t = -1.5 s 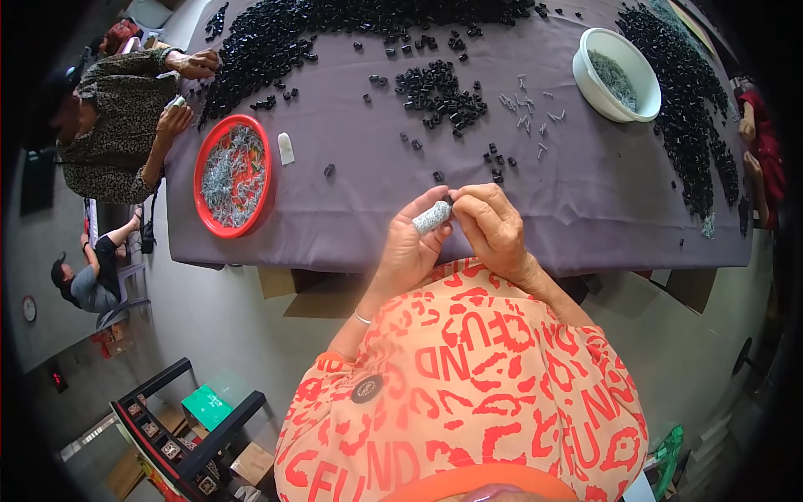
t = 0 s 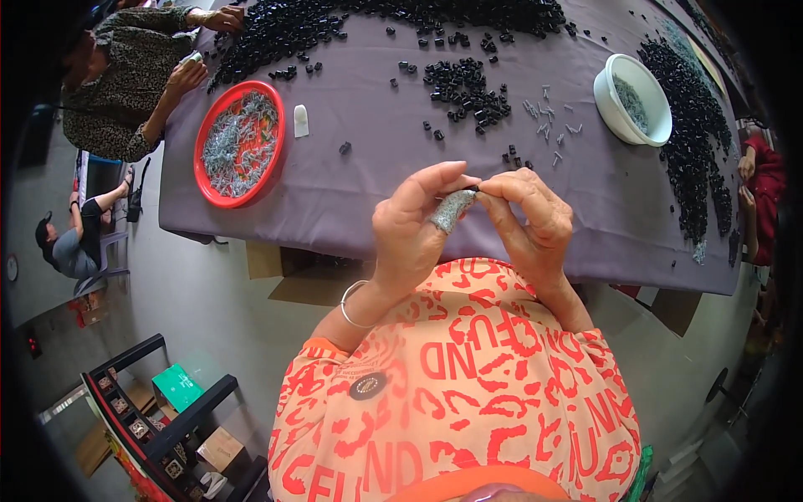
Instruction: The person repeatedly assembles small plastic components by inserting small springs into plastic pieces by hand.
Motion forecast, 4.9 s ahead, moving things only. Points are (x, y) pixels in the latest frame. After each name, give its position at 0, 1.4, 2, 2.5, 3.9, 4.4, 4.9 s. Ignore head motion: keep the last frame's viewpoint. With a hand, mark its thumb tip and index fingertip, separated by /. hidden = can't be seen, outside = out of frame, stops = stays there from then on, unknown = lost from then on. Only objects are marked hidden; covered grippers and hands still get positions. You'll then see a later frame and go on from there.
small black plastic piece: (472, 190) (429, 200) (471, 189) (476, 195) (431, 194) (436, 188) hidden
small black plastic piece: hidden hidden (505, 174) (498, 187) hidden (468, 175) (475, 174)
left hand: (459, 201)/(457, 163) (408, 204)/(416, 177) (451, 195)/(454, 168) (458, 199)/(460, 172) (417, 204)/(413, 175) (427, 202)/(419, 174) (434, 184)/(443, 168)
right hand: (485, 192)/(490, 185) (430, 130)/(434, 121) (504, 180)/(503, 158) (505, 194)/(506, 181) (467, 178)/(463, 166) (469, 179)/(467, 168) (484, 175)/(480, 164)

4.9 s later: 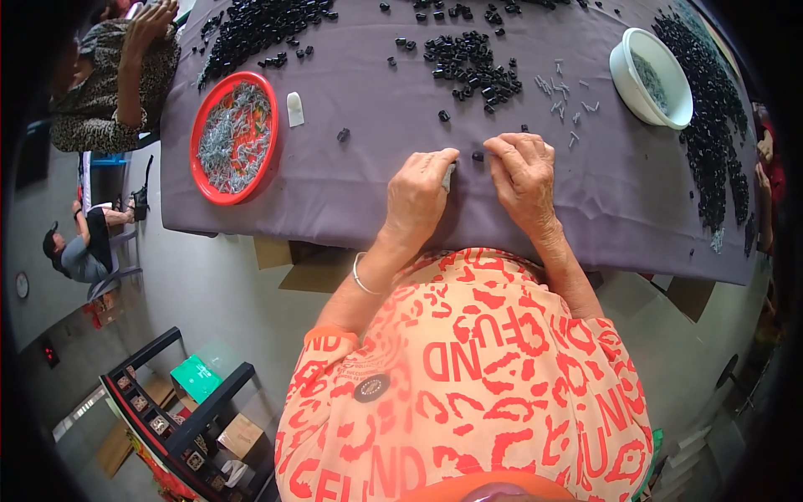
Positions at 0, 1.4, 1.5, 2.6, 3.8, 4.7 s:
small black plastic piece: hidden hidden hidden (481, 167) (477, 200) (453, 201)
small metal spring: hidden (538, 163) (537, 163) (498, 174) (485, 204) (458, 202)
left hand: (442, 168)/(450, 151) (490, 169)/(487, 156) (489, 166)/(489, 154) (462, 175)/(469, 157) (464, 204)/(472, 190) (436, 202)/(446, 193)
right hand: (495, 157)/(491, 145) (541, 166)/(542, 162) (542, 166)/(543, 162) (510, 172)/(514, 169) (496, 210)/(499, 199) (485, 162)/(491, 147)

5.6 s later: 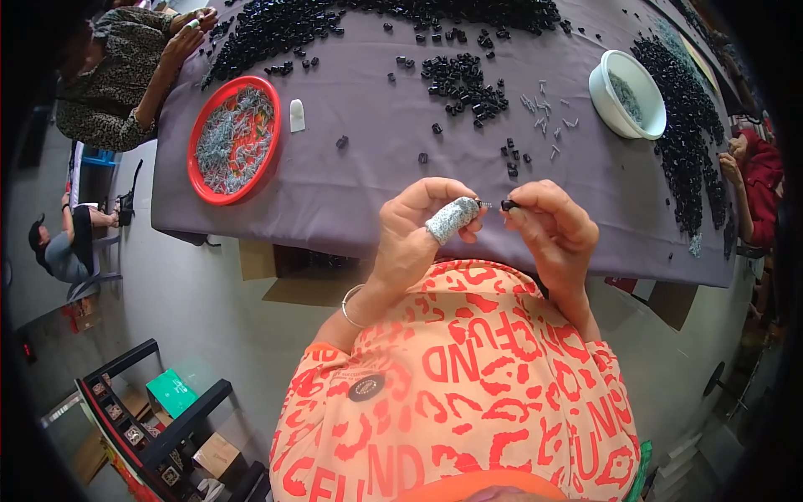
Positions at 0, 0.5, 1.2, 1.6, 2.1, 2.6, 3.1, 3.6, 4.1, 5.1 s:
small black plastic piece: (508, 205) (491, 216) (483, 217) (483, 211) (476, 206) hidden hidden hidden hidden hidden
left hand: (463, 208)/(470, 196) (464, 218)/(467, 204) (463, 222)/(464, 206) (459, 225)/(468, 206) (462, 218)/(470, 205) (456, 212)/(461, 203) (460, 204)/(464, 204) (470, 202)/(465, 206) (463, 217)/(460, 204) (377, 159)/(378, 148)
right hand: (515, 208)/(516, 191) (502, 222)/(503, 210) (492, 223)/(494, 213) (493, 219)/(493, 209) (483, 214)/(485, 207) (477, 207)/(472, 195) (474, 207)/(469, 187) (479, 211)/(473, 194) (430, 228)/(424, 184) (539, 167)/(542, 155)

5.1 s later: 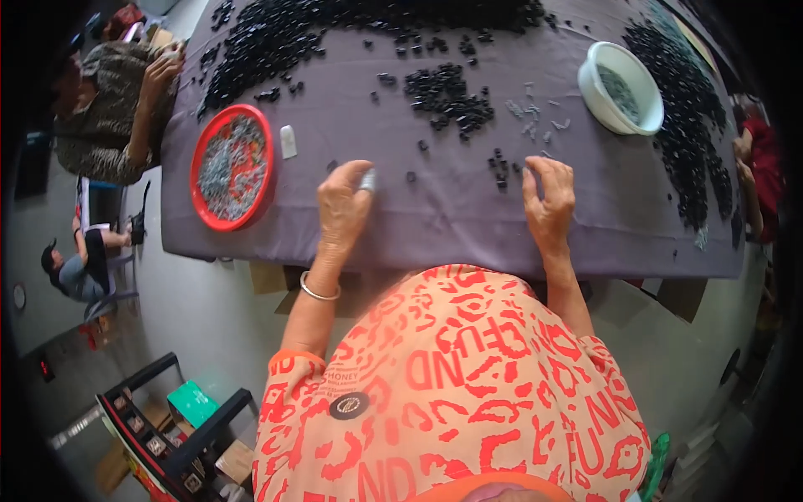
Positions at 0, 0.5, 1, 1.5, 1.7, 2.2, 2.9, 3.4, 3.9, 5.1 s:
small black plastic piece: (410, 177) (412, 177) (414, 177) (429, 178) (437, 191) hidden hidden hidden (445, 187) (447, 178)
small black plastic piece: (492, 162) (492, 162) (492, 162) (492, 162) (492, 162) (492, 162) (479, 179) (470, 192) (465, 213) (424, 213)
small metal spring: hidden hidden hidden (488, 198) (483, 206) hidden hidden (496, 200) (469, 214) (426, 211)
left hand: (368, 179)/(368, 167) (410, 180)/(407, 167) (406, 188)/(401, 169) (420, 186)/(420, 169) (427, 197)/(434, 180) (442, 209)/(447, 196) (485, 167)/(485, 157) (459, 198)/(464, 190) (449, 219)/(456, 208) (414, 217)/(417, 211)
right hand: (529, 174)/(530, 162) (543, 150)/(546, 147) (557, 161)/(558, 156) (492, 200)/(493, 196) (486, 209)/(488, 203) (494, 210)/(495, 206) (526, 194)/(528, 191) (502, 202)/(507, 197) (480, 217)/(478, 211) (461, 183)/(450, 171)

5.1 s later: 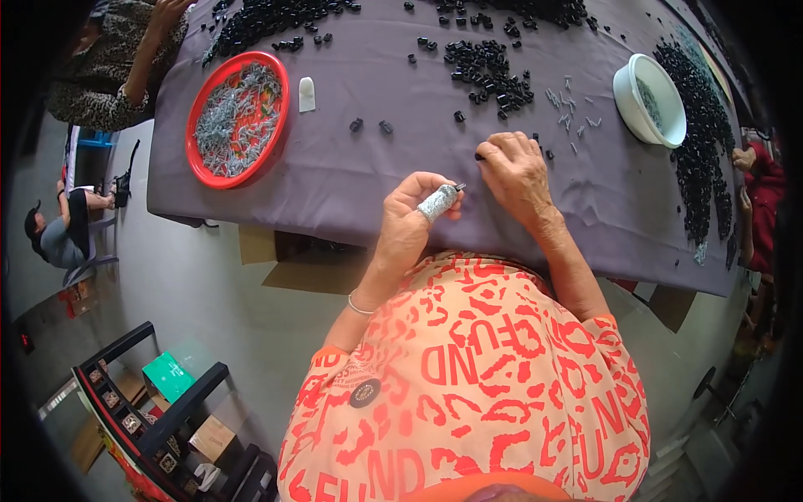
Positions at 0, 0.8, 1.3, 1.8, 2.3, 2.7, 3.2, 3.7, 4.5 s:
small black plastic piece: (479, 156) (518, 180) (509, 195) (500, 201) (504, 201) (501, 204) (499, 199) (496, 198) (489, 200)
small black plastic piece: (457, 188) (484, 190) (490, 197) (497, 202) (499, 201) (495, 204) (494, 201) (491, 200) hidden
small metal spring: (462, 186) (490, 190) (494, 196) hidden hidden hidden hidden hidden hidden
left hand: (445, 191)/(448, 185) (471, 194)/(473, 186) (469, 208)/(474, 193) (477, 213)/(481, 190) (479, 207)/(483, 195) (478, 210)/(478, 197) (480, 213)/(482, 200) (479, 208)/(482, 198) (475, 199)/(478, 189)
right hand: (490, 163)/(482, 149) (518, 185)/(516, 172) (510, 205)/(513, 189) (500, 213)/(500, 197) (503, 211)/(504, 196) (501, 213)/(501, 200) (500, 207)/(499, 198) (501, 204)/(500, 195) (497, 204)/(489, 177)

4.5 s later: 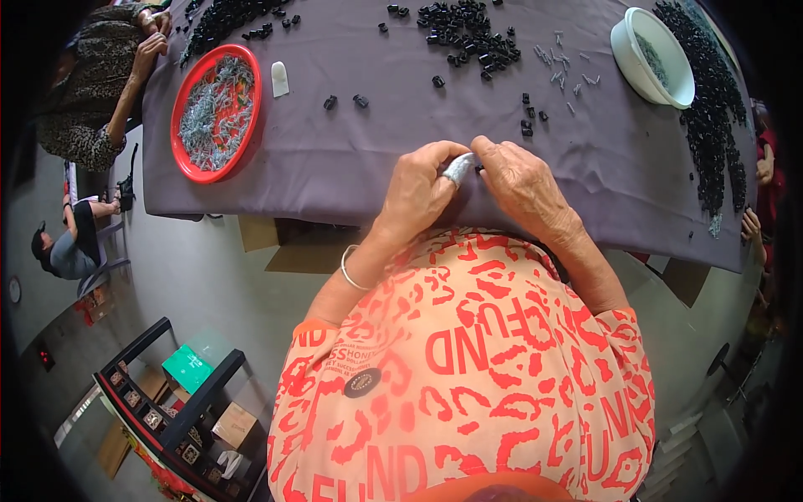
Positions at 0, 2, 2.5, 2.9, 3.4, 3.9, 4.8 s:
small black plastic piece: (478, 168) hidden hidden hidden (378, 105) stops
small black plastic piece: (526, 99) (526, 99) (526, 99) (526, 99) hidden hidden (466, 158)
small metal spring: (571, 109) (571, 109) hidden hidden hidden (575, 105) (471, 158)
left hand: (464, 168)/(466, 157) (445, 199)/(446, 177) (433, 158)/(435, 153) (395, 110)/(397, 91) (510, 108)/(510, 95) (446, 113)/(449, 107) (457, 162)/(462, 145)
right hand: (489, 171)/(476, 143) (426, 194)/(412, 148) (538, 120)/(542, 109) (565, 109)/(569, 107) (572, 109)/(576, 103) (577, 110)/(577, 104) (481, 157)/(481, 151)

